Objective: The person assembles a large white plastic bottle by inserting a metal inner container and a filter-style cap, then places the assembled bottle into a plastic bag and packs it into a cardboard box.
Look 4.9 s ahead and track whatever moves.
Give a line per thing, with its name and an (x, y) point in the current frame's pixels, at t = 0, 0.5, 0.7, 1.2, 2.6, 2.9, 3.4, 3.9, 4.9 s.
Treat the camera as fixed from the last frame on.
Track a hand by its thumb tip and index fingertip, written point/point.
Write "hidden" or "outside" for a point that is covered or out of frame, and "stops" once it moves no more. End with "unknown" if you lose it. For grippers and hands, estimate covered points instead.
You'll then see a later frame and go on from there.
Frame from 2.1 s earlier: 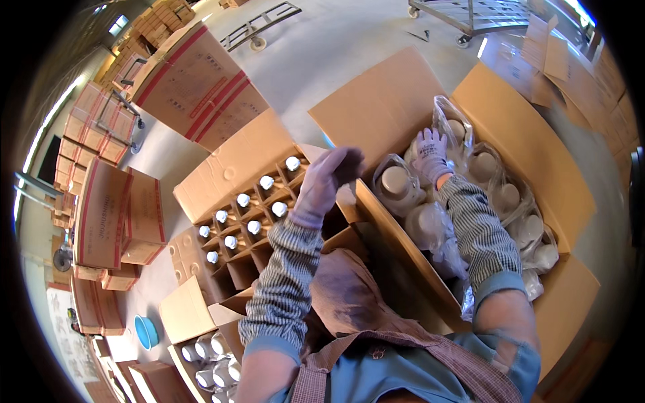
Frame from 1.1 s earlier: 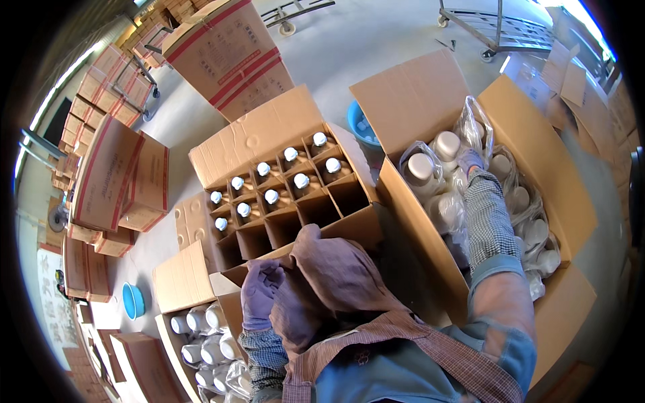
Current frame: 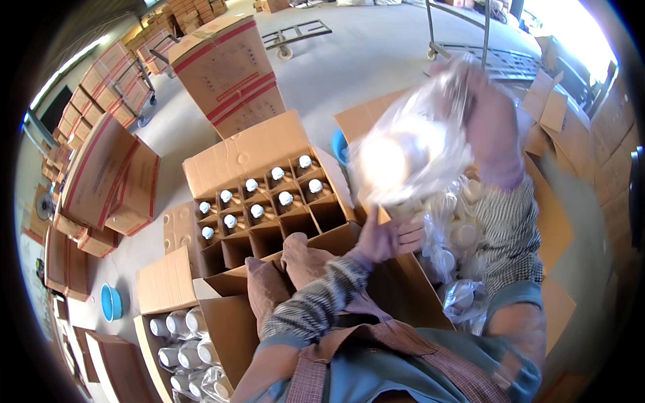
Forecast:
large white plastic bottle: (405, 156) (271, 260) (266, 295) (257, 294) (259, 281) (253, 272) (255, 267) (255, 269) (273, 275)
clear plastic bag: (418, 136) (272, 231) (258, 262) (115, 229) (201, 257) stops
beige ring-shaped screw base: hidden (262, 173) (245, 239) (247, 243) (246, 239) (242, 236) (242, 238) (236, 234) (222, 168)
shiny metal inner container: (316, 188) (316, 188) (316, 188) (316, 188) (316, 188) (316, 188) (316, 188) (316, 188) (235, 163)
left hand: (381, 204)/(417, 214) (233, 239)/(269, 223) (224, 271)/(244, 244) (84, 237)/(87, 208) (221, 224)/(241, 223) (220, 226)/(237, 233) (226, 219)/(244, 223) (220, 257)/(226, 219) (239, 174)/(260, 163)
right hand: (460, 80)/(439, 67) (349, 260)/(332, 231) (256, 243)/(254, 216) (220, 236)/(220, 214) (232, 234)/(243, 234) (236, 219)/(242, 228) (234, 240)/(243, 234) (255, 222)/(244, 219) (262, 226)/(228, 213)

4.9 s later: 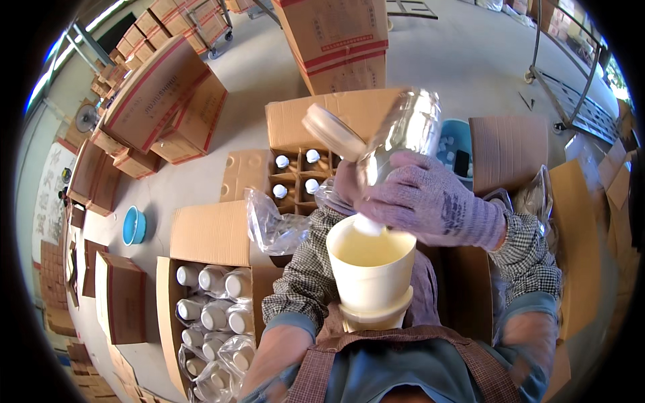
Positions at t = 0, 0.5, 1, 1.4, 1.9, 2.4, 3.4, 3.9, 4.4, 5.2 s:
large white plastic bottle: (373, 277) (372, 286) (371, 292) (371, 294) (371, 294) (371, 294) (370, 296) (368, 294) (364, 291) (370, 286)
beige ring-shaped screw base: (334, 132) (300, 190) (304, 188) (319, 173) (327, 176) (327, 164) (367, 227) (363, 232) (352, 226) (370, 218)
shiny metal inner container: (400, 146) (366, 203) (368, 235) (361, 234) (365, 239) (370, 245) hidden hidden hidden hidden
left hand: (355, 146)/(383, 141) (350, 211)/(354, 188) (342, 211)/(360, 189) (305, 183)/(324, 173) (299, 178)/(314, 161) (317, 177)/(307, 155) (335, 254)/(351, 209) (324, 234)/(350, 211) (320, 204)/(345, 188) (328, 209)/(332, 185)
right hand: (394, 227)/(367, 205) (374, 196)/(364, 145) (377, 250)/(358, 218) (359, 244)/(371, 223) (354, 238)/(348, 210) (335, 180)/(347, 155) (400, 236)/(381, 206) (382, 257)/(377, 220) (388, 239)/(380, 207) (410, 197)/(385, 186)

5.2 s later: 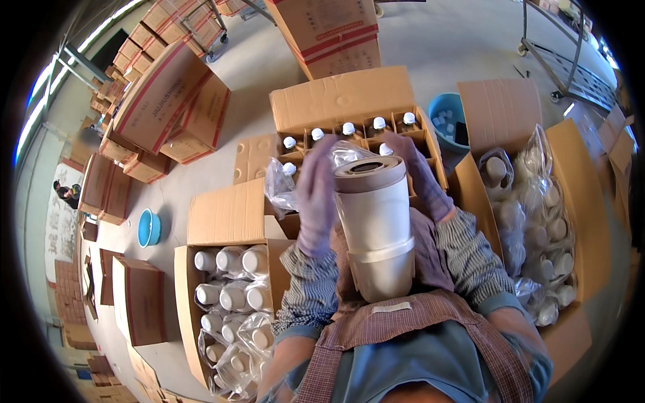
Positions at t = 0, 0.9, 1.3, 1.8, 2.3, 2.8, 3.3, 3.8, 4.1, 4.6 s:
clear plastic bag: (282, 189) (282, 189) (282, 189) (282, 189) (282, 189) (281, 189) (311, 187) (312, 177) stops
beige ring-shaped screw base: (369, 170) (377, 171) (374, 172) (369, 176) (358, 189) (371, 180) (380, 179) (369, 177) (381, 175) (382, 177)
left hand: (329, 163)/(331, 144) (336, 166)/(342, 143) (327, 161)/(335, 142) (342, 171)/(345, 147) (322, 157)/(341, 148) (351, 137)/(353, 158) (360, 158)/(360, 161) (316, 184)/(321, 177) (316, 192)/(320, 184) (321, 188)/(323, 189)
right hand: (402, 146)/(380, 143) (402, 138)/(371, 147) (400, 140)/(380, 141) (393, 155)/(365, 157) (365, 169)/(353, 177) (370, 177)/(368, 173) (372, 174)/(396, 172) (386, 174)/(366, 176) (392, 174)/(379, 173) (374, 173)/(396, 162)

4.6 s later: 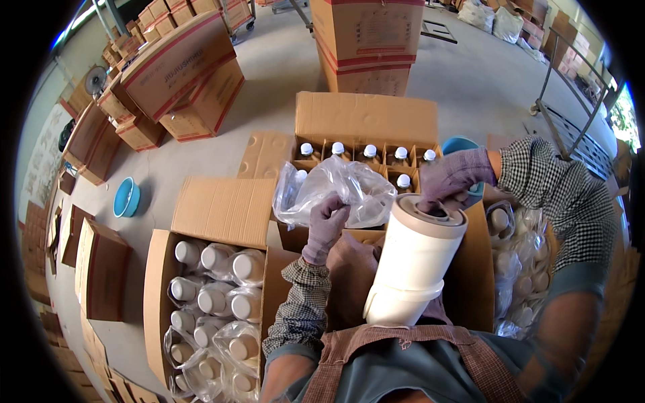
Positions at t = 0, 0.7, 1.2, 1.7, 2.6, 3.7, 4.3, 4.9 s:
large white plastic bottle: (412, 267) (408, 273) (398, 268) (388, 252) (556, 247) (529, 233) stops
clear plastic bag: (335, 192) (422, 192) (400, 224) (387, 231) (550, 243) (532, 227) stops
beige ring-shaped screw base: (429, 214) (418, 215) (410, 213) (391, 190) hidden hidden hidden hidden
large white plastic bottle: (498, 225) (498, 225) (498, 225) (498, 225) (498, 225) (468, 231) (523, 214) (411, 252)
clear plastic bag: (501, 215) (501, 215) (501, 215) (501, 215) (501, 215) hidden (497, 232) (375, 148)
beige cup-shaped cap: (499, 220) (499, 220) (499, 220) (499, 220) (499, 220) (473, 222) (545, 182) (459, 359)
left hand: (350, 206)/(351, 207) (357, 221)/(364, 218) (357, 325)/(365, 319) (370, 330)/(378, 323) (575, 272)/(572, 274) (398, 227)/(404, 231) (393, 237)/(404, 240) (352, 173)/(382, 163)
right hand: (418, 206)/(439, 200) (463, 203)/(458, 194) (427, 296)/(430, 285) (413, 309)/(413, 294) (517, 260)/(523, 259) (473, 236)/(475, 237) (532, 226)/(534, 225) (439, 293)/(441, 279)

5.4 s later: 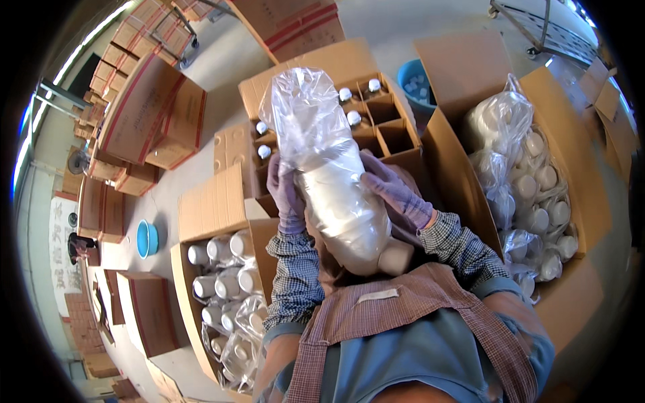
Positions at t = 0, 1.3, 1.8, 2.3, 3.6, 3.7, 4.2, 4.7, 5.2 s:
large white plastic bottle: (338, 196) (360, 208) (310, 196) (335, 199) (351, 213) (352, 208) (326, 214) (303, 264) (313, 270)
clear plastic bag: (314, 136) (338, 126) (288, 156) (323, 167) (342, 183) (342, 176) (320, 187) (277, 266) (282, 265)
beige ring-shaped screw base: (316, 149) (360, 167) (275, 145) (302, 137) (334, 156) (334, 150) (309, 168) (229, 273) (234, 274)
beige cup-shaped cap: (395, 257) (395, 257) (395, 257) (395, 257) hidden hidden hidden (368, 270) (376, 264)
left hand: (286, 165)/(284, 150) (307, 162)/(304, 139) (255, 181)/(252, 160) (297, 194)/(283, 168) (325, 220)/(315, 184) (329, 219)/(320, 186) (247, 178)/(264, 165) (229, 238)/(238, 232) (235, 250)/(240, 245)
right hand: (360, 172)/(351, 151) (395, 187)/(384, 153) (318, 157)/(316, 126) (378, 186)/(362, 156) (379, 220)/(374, 181) (383, 202)/(374, 166) (359, 202)/(358, 172) (389, 287)/(383, 240) (411, 255)/(395, 235)

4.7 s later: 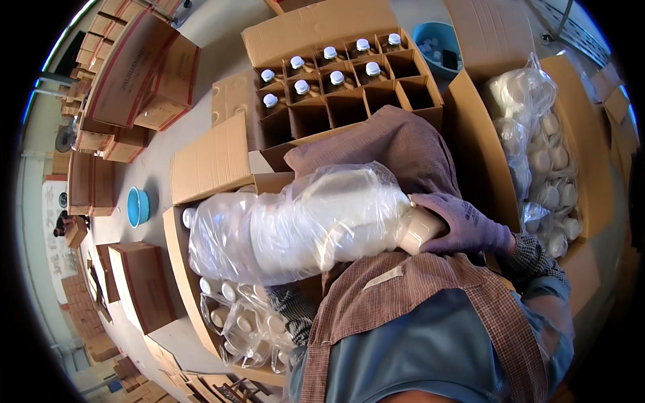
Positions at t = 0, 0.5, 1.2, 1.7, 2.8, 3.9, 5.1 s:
large white plastic bottle: (322, 224) (326, 231) (332, 169) (371, 142) (368, 143) (356, 130) (377, 144)
clear plastic bag: (292, 227) (293, 225) (300, 146) outside (263, 125) stops
beige ring-shaped screw base: (237, 238) (238, 238) (281, 125) (341, 71) (346, 78) (300, 56) (279, 69)
shiny metal inner container: (363, 47) (363, 47) (363, 47) (363, 47) (363, 47) (360, 46) (344, 47)
left hand: (233, 196)/(243, 189) (239, 210)/(244, 203) (269, 139)/(268, 131) (180, 20)/outside (318, 82)/(319, 72) (262, 61)/(269, 51) (301, 67)/(328, 51)
right hand: (424, 251)/(416, 198) (454, 216)/(428, 194) (413, 206)/(401, 198) (315, 47)/(313, 15) (360, 78)/(349, 65) (354, 37)/(351, 36) (334, 19)/outside

